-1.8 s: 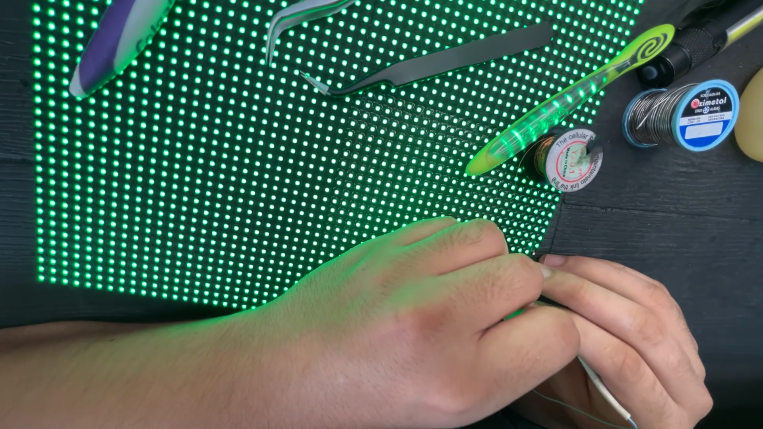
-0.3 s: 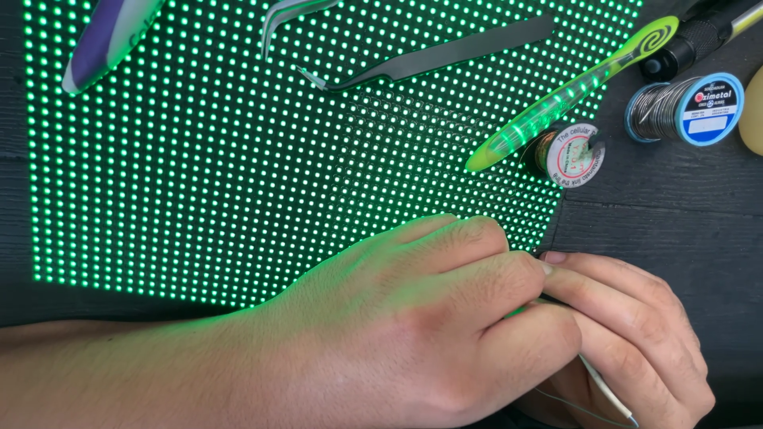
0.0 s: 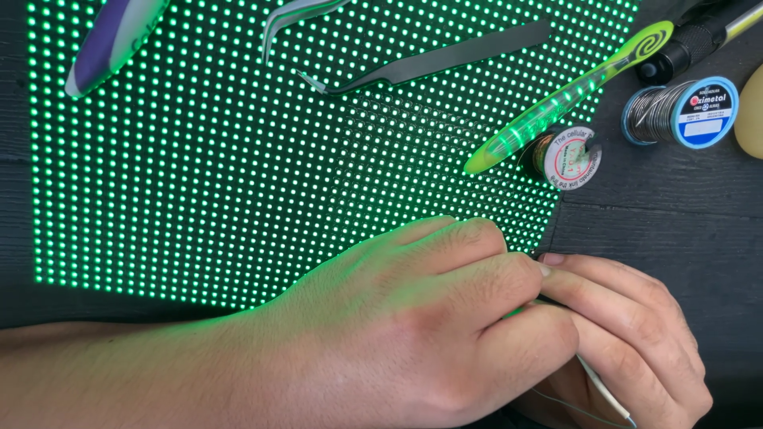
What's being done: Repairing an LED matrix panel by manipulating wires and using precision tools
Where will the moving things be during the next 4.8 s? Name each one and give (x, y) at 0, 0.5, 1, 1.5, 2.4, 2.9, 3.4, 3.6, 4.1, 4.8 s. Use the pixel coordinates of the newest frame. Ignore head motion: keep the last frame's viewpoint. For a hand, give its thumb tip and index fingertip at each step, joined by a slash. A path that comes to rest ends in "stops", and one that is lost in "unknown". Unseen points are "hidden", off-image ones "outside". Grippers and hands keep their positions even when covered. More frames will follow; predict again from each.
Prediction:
thin wire with white-sleeved probe ends: (604, 391) (600, 392) (597, 392) (595, 390) (594, 392) (598, 391) (629, 392) (665, 401) outside outside
left hand: (516, 295)/(516, 336) (516, 299)/(511, 336) (513, 294)/(508, 334) (511, 296)/(511, 333) (513, 300)/(510, 334) (519, 301)/(515, 338) (534, 289)/(523, 335) (576, 299)/(528, 340) (640, 347)/(628, 345) (708, 394)/(698, 389)
right hand: (541, 334)/(537, 304) (537, 342)/(534, 306) (535, 344)/(534, 303) (530, 338)/(531, 300) (528, 340)/(529, 303) (536, 337)/(533, 306) (550, 349)/(556, 313) (584, 345)/(578, 320) (612, 375)/(615, 353) (614, 372)/(676, 399)

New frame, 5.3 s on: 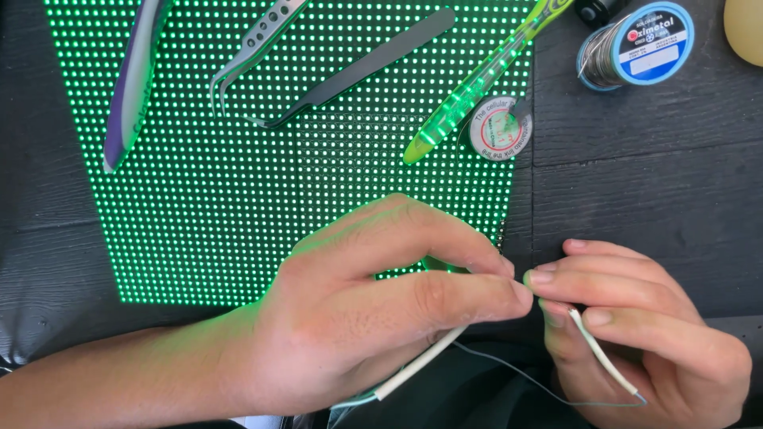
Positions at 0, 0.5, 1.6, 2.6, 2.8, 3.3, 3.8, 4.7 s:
thin wire with white-sleeved probe ends: (602, 355) (569, 325) (531, 315) (529, 313) (529, 313) (526, 312) stops
left hand: (496, 302)/(519, 299) (467, 264)/(477, 261) (454, 259)/(453, 264) (451, 253)/(462, 255) (450, 255)/(459, 256) (447, 254)/(444, 265) (443, 250)/(451, 257) (441, 247)/(455, 253)
right hand: (547, 315)/(594, 316) (536, 290)/(594, 299) (501, 291)/(557, 293) (499, 290)/(554, 293) (500, 289)/(556, 292) (496, 292)/(553, 288) stops

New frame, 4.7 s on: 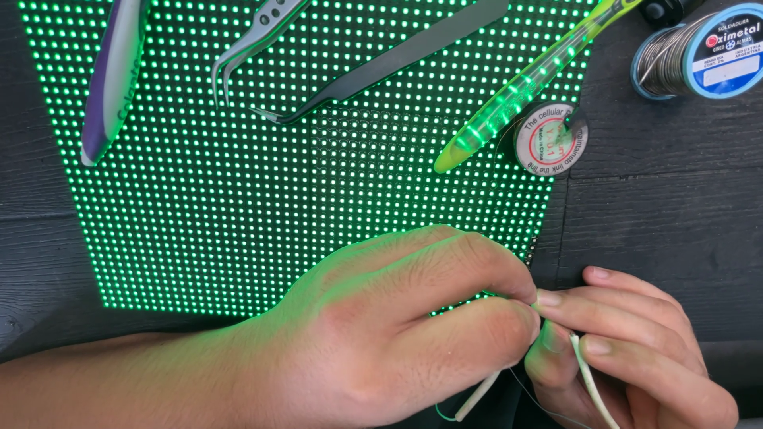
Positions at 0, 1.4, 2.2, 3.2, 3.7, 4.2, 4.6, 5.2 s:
thin wire with white-sleeved probe ends: (591, 385) (590, 400) (603, 410) (600, 409) stops
left hand: (514, 314)/(523, 315) (514, 318)/(525, 318) (546, 327)/(529, 334) (549, 321)/(520, 342) (544, 319)/(517, 344) (544, 321)/(513, 351) (554, 328)/(519, 353) (546, 327)/(510, 352)
right hand: (537, 338)/(610, 348) (533, 350)/(597, 357) (539, 352)/(603, 363) (537, 351)/(600, 362) (537, 352)/(600, 363) (538, 357)/(600, 363) (538, 360)/(599, 364) (537, 368)/(604, 367)

